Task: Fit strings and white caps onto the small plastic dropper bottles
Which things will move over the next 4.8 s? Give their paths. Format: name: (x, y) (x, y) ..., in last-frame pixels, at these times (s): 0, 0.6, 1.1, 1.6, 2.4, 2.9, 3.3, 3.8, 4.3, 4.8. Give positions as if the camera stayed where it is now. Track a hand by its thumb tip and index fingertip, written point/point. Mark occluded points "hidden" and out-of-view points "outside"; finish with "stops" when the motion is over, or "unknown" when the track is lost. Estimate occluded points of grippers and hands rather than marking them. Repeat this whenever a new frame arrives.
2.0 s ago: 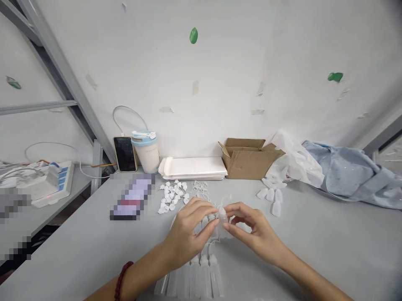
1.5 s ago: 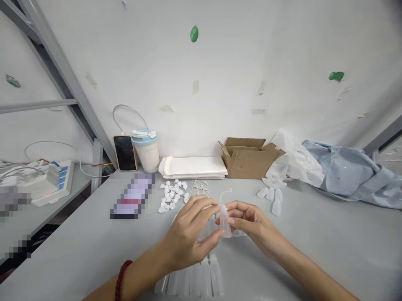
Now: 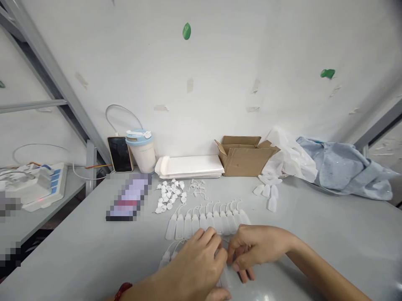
small translucent dropper bottle: (272, 203) (272, 203) (272, 203) (273, 203) (259, 200) (251, 191) (218, 212) (222, 210) (222, 213) (225, 226)
short white string: hidden hidden hidden hidden (194, 193) (198, 197) (216, 198) (217, 199) (221, 197) (226, 198)
left hand: (226, 298)/(219, 269) (190, 200)/(194, 202) (182, 204)/(197, 201) (181, 206)/(197, 205) (183, 203)/(198, 198) (197, 198)/(204, 196) (212, 217)/(222, 207) (211, 219)/(224, 213) (210, 229)/(226, 215) (227, 241)/(227, 212)
right hand: (236, 269)/(233, 277) (242, 231)/(248, 239) (268, 193)/(266, 195) (279, 200)/(271, 199) (256, 193)/(262, 199) (246, 191)/(241, 179) (226, 220)/(222, 198) (227, 213)/(220, 207) (225, 214)/(224, 209) (227, 216)/(227, 214)

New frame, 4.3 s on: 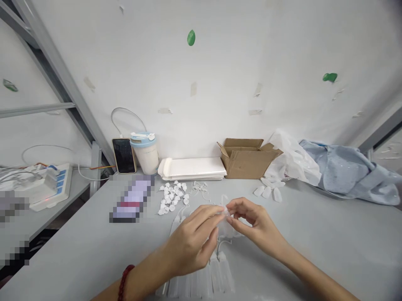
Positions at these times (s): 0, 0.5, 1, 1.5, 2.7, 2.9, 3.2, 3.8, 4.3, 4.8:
small translucent dropper bottle: (225, 215) (229, 228) (229, 236) (242, 285) (237, 273) stops
small translucent dropper bottle: (259, 191) (259, 191) (259, 191) (259, 191) (259, 191) (262, 192) (261, 192) (256, 184) (243, 191) (235, 200)
short white string: (224, 199) (229, 200) (232, 208) (238, 243) (229, 242) stops
short white string: hidden hidden hidden hidden hidden hidden (199, 195) (195, 191) (206, 193) (214, 205)
left hand: (213, 231)/(230, 217) (230, 244)/(230, 215) (227, 245)/(232, 225) outside/(242, 268) (198, 204)/(199, 199) (203, 206)/(201, 203) (201, 197)/(202, 198) (195, 191)/(200, 193) (201, 198)/(206, 196) (205, 204)/(214, 203)
right hand: (228, 217)/(227, 212) (230, 218)/(230, 216) (229, 230)/(228, 227) (248, 265)/(256, 270) (267, 185)/(263, 187) (268, 189)/(261, 188) (269, 195)/(254, 191) (253, 187)/(247, 182) (242, 193)/(239, 189) (237, 203)/(237, 198)

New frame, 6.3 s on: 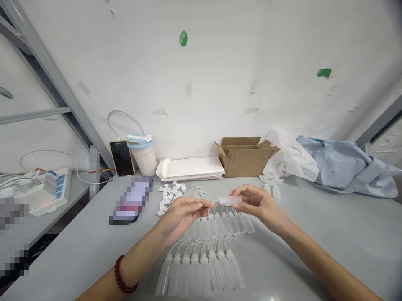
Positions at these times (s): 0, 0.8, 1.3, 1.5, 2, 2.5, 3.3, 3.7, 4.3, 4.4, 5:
small translucent dropper bottle: (231, 201) (223, 216) (222, 220) (222, 219) (226, 225) (227, 234) (245, 277) (244, 275) (245, 269) stops
short white string: (213, 205) (211, 215) (209, 214) (208, 213) (218, 193) (223, 200) (239, 239) stops
left hand: (204, 204)/(213, 204) (216, 214)/(220, 220) (219, 218)/(218, 211) (221, 223)/(220, 216) (226, 239)/(228, 212) (231, 244)/(231, 220) outside/(241, 268) outside/(240, 262) (187, 195)/(194, 193) (189, 197)/(196, 193) (198, 202)/(201, 199)
right hand: (235, 204)/(234, 199) (223, 220)/(225, 215) (223, 226)/(212, 216) (224, 226)/(215, 213) (229, 213)/(218, 209) (229, 224)/(222, 225) (251, 265)/(263, 274) (251, 264)/(259, 272) (255, 187)/(255, 192) (259, 185)/(257, 188) (266, 188)/(261, 185)

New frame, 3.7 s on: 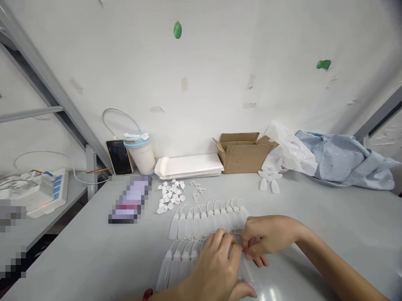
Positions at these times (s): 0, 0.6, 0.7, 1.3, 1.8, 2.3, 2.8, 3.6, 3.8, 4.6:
small translucent dropper bottle: (263, 185) (264, 184) (265, 184) (265, 183) (259, 185) (255, 180) (250, 182) (225, 198) (224, 201) (221, 206)
short white string: hidden hidden hidden hidden hidden (196, 194) (196, 196) (210, 199) (211, 201) (207, 205)
left hand: outside/(239, 257) (186, 192)/(193, 190) (188, 194)/(196, 191) (197, 199)/(200, 196) (200, 201)/(201, 198) (201, 200)/(200, 196) (200, 202)/(199, 198) (212, 216)/(215, 202) (215, 220)/(218, 205) (212, 209)/(215, 204)
right hand: (251, 259)/(258, 266) (254, 182)/(254, 187) (259, 181)/(256, 183) (265, 183)/(261, 181) (258, 188)/(254, 188) (253, 184)/(250, 184) (248, 185)/(246, 187) (231, 199)/(232, 197) (229, 203)/(230, 201) (226, 209)/(227, 207)

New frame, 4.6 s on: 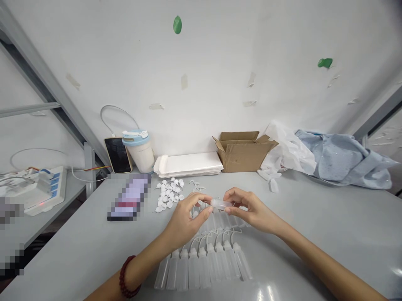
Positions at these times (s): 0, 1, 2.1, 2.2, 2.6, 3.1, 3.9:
small translucent dropper bottle: (220, 204) (220, 214) (227, 227) (228, 232) (244, 252) (254, 259) (250, 258)
short white string: (206, 203) (209, 208) (229, 201) (230, 202) hidden hidden (242, 230)
left hand: (211, 207)/(214, 202) (217, 212)/(214, 205) (234, 245)/(233, 218) (236, 249)/(236, 221) (256, 276)/(249, 237) (263, 283)/(252, 253) (196, 191)/(198, 195)
right hand: (225, 207)/(226, 205) (223, 217)/(213, 211) (229, 216)/(226, 221) (231, 220)/(230, 224) (246, 237)/(251, 241) (265, 251)/(267, 260) (273, 177)/(270, 178)

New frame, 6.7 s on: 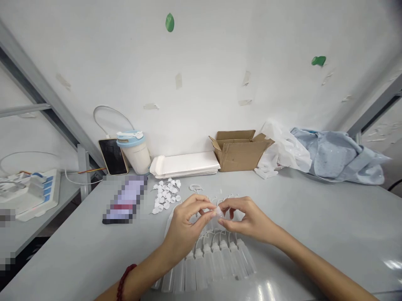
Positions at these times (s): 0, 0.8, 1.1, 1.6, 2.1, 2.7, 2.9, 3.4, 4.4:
small translucent dropper bottle: (218, 213) (218, 206) (220, 211) (241, 227) (256, 258) stops
small translucent dropper bottle: (259, 173) (259, 173) (259, 173) (259, 173) (259, 173) (259, 173) (259, 173) (263, 173) (214, 206)
short white string: (218, 198) (218, 187) (220, 187) (233, 199) (247, 225) (246, 228) stops
short white string: hidden hidden hidden hidden hidden hidden (198, 188) (199, 187) (207, 194)
left hand: (213, 211)/(218, 211) (209, 216)/(223, 205) (219, 222)/(222, 203) (242, 238)/(244, 213) (260, 277)/(256, 248) (222, 210)/(225, 208) (196, 187)/(199, 188) (195, 187)/(198, 191) (201, 199)/(201, 199)
right hand: (220, 220)/(217, 219) (221, 209)/(215, 204) (220, 207)/(218, 204) (241, 178)/(242, 203) (247, 175)/(250, 194) (269, 170)/(263, 172) (283, 176)/(270, 170) (278, 179)/(266, 174) (220, 211)/(225, 211)

